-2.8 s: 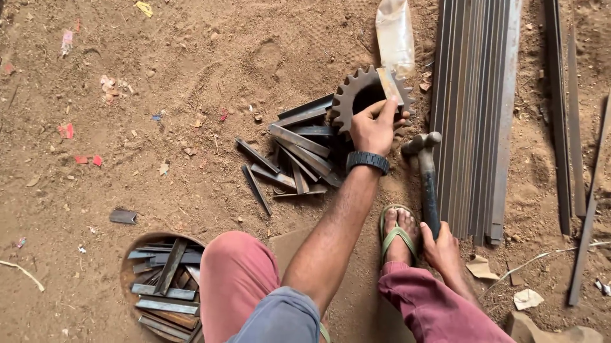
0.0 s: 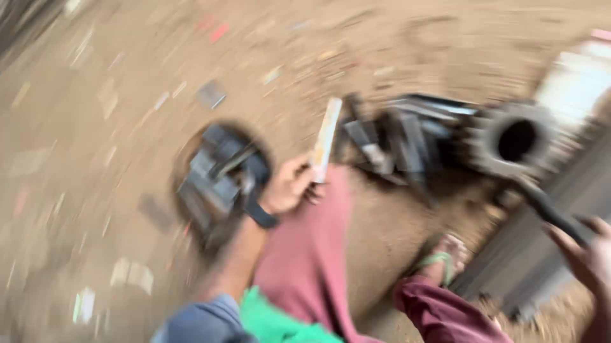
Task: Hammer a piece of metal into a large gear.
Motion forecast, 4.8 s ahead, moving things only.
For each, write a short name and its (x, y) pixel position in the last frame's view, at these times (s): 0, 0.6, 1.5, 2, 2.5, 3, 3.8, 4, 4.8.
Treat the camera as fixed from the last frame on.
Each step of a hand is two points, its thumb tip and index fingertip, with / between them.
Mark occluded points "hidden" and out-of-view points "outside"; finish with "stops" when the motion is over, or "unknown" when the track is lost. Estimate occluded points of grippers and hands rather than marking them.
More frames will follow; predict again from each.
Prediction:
ball-peen hammer with dark handle: (544, 208) (530, 206) (491, 227) (596, 312) outside (557, 203) (500, 220) stops
short rusty angle iron piece: (327, 139) (507, 114) (491, 118) (498, 119) (493, 121) (501, 110) outside (544, 129) (560, 113)
left hand: (316, 169)/(326, 164) (499, 134)/(505, 128) (461, 156)/(462, 142) (471, 162)/(471, 146) (464, 161)/(464, 147) (488, 143)/(480, 129) (589, 176)/(600, 132) (535, 150)/(536, 137) (549, 116)/(554, 130)
right hand: (544, 228)/(578, 223) (524, 237)/(553, 233) (467, 252)/(474, 252) (515, 253)/(514, 250) outside (510, 238)/(522, 241) (475, 251)/(480, 257) (474, 251)/(479, 257) (475, 257)/(479, 261)

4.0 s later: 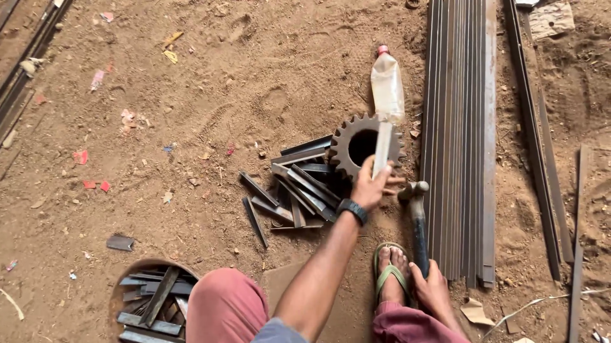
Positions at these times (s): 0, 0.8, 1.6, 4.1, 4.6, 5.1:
ball-peen hammer with dark handle: (417, 224) (419, 226) (440, 214) hidden hidden (401, 182)
short rusty angle iron piece: (383, 149) (383, 135) (370, 144) (307, 192) stops
short grey angle iron piece: hidden hidden hidden hidden (166, 341) outside
left hand: (388, 166)/(388, 154) (381, 138)/(391, 145) (363, 172)/(355, 169) (184, 333)/outside (185, 336)/(191, 338) outside
right hand: (413, 263)/(422, 264) (415, 269)/(424, 269) (434, 267)/(444, 264) unknown

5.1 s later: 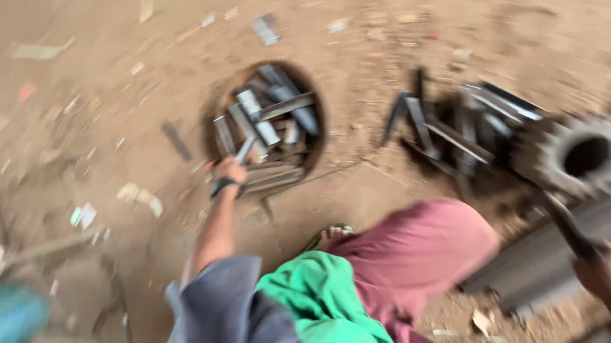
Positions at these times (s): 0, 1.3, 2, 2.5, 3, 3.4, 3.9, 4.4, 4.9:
ball-peen hammer with dark handle: (568, 229) outside outside outside outside outside outside outside outside
short grey angle iron piece: (244, 151) outside outside outside outside outside outside outside outside
left hand: (241, 157)/(239, 161) outside outside outside outside outside outside (610, 192)/(597, 169) outside
right hand: (575, 251)/(581, 244) outside outside outside outside outside outside outside outside

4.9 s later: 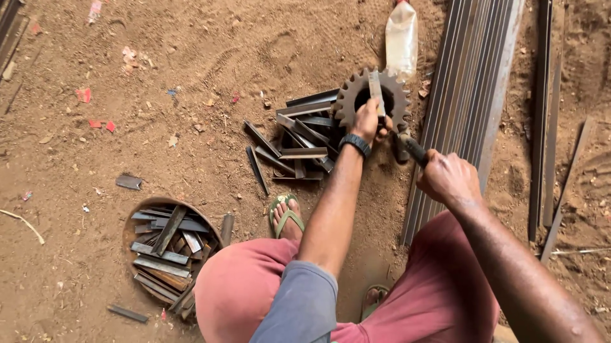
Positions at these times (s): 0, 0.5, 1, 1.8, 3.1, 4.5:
ball-peen hammer with dark handle: (411, 149) (409, 149) (407, 150) (410, 154) (549, 127) (418, 141)
short grey angle iron piece: (376, 93) (377, 86) (374, 89) (378, 82) (378, 77) (398, 61)
left hand: (376, 98)/(385, 109) (371, 78)/(385, 103) (373, 101)/(374, 108) (369, 115)/(365, 102) (365, 116)/(364, 107) (396, 68)/(394, 73)
right hand: (438, 169)/(432, 166) (431, 168)/(430, 163) (430, 168)/(428, 163) (405, 175)/(420, 167) (446, 137)/(457, 132) (400, 159)/(408, 161)

